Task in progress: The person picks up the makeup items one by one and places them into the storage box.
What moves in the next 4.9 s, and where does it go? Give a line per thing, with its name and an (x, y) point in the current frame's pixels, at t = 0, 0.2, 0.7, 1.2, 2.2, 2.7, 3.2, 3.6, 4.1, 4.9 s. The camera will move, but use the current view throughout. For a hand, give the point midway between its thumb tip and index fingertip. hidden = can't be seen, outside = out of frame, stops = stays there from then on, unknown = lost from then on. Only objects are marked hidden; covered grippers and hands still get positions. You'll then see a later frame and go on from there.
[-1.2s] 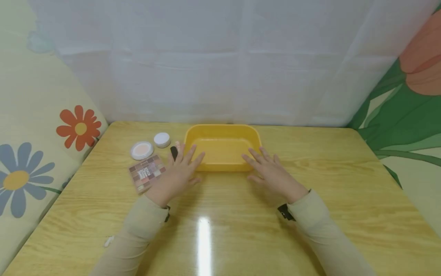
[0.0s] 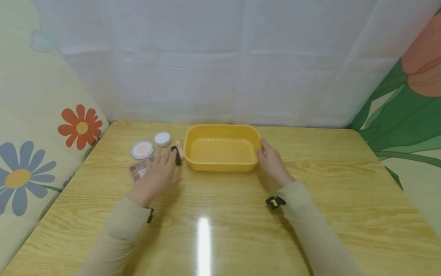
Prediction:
square eyeshadow palette: (147, 172) (147, 172) (147, 172) (149, 173) (150, 173) (150, 173) (150, 172) (155, 175) (155, 172) (155, 165)
left hand: (178, 164) (174, 165) (170, 167) (163, 167) unknown

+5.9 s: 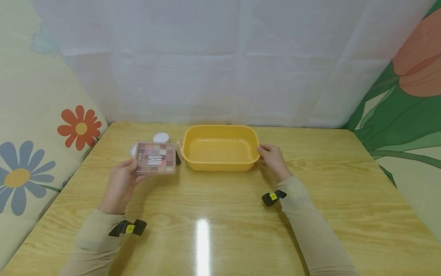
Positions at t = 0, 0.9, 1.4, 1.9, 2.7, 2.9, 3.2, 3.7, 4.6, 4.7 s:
square eyeshadow palette: (155, 159) (163, 155) (167, 153) (173, 152) (182, 149) (185, 148) (188, 147) (194, 146) (205, 141) (207, 141)
left hand: (136, 158) (146, 155) (151, 152) (157, 150) (170, 145) (172, 144) (176, 143) (184, 142) (196, 137) (198, 136)

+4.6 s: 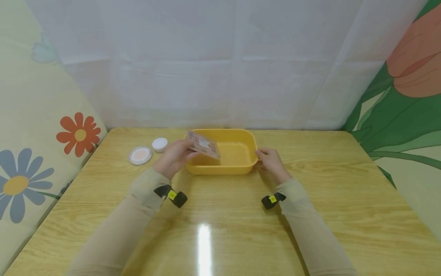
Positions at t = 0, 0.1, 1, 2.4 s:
square eyeshadow palette: (203, 145) (205, 145) (216, 147) (229, 150)
left hand: (194, 140) (196, 140) (208, 142) (225, 145)

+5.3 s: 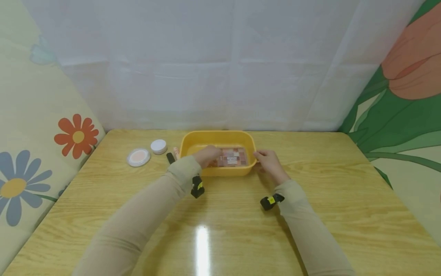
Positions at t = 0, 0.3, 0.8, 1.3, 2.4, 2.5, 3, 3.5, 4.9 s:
left hand: (224, 154) (219, 150) (213, 150) (205, 147) (190, 144) (187, 143) (182, 142) (174, 143) (157, 148)

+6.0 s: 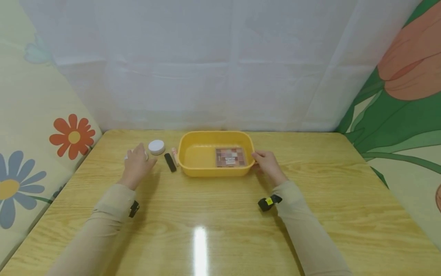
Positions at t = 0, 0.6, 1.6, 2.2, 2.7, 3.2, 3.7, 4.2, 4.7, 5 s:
left hand: (147, 152) (145, 153) (144, 155) (142, 156) (140, 155) (140, 153) (141, 155) (140, 161) (140, 166) (141, 168)

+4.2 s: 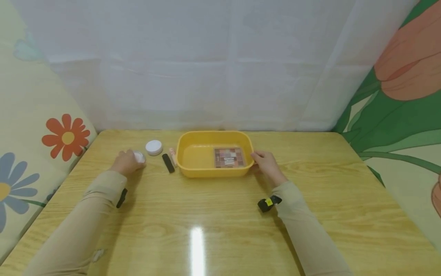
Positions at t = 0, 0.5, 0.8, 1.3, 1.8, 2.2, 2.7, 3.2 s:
round white compact with pink center: (135, 159) (135, 162) (135, 163) (136, 163) (137, 165) (138, 164) (145, 163) (150, 161)
left hand: (137, 162) (138, 167) (138, 169) (140, 171) (141, 172) (142, 174) (150, 172) (157, 169)

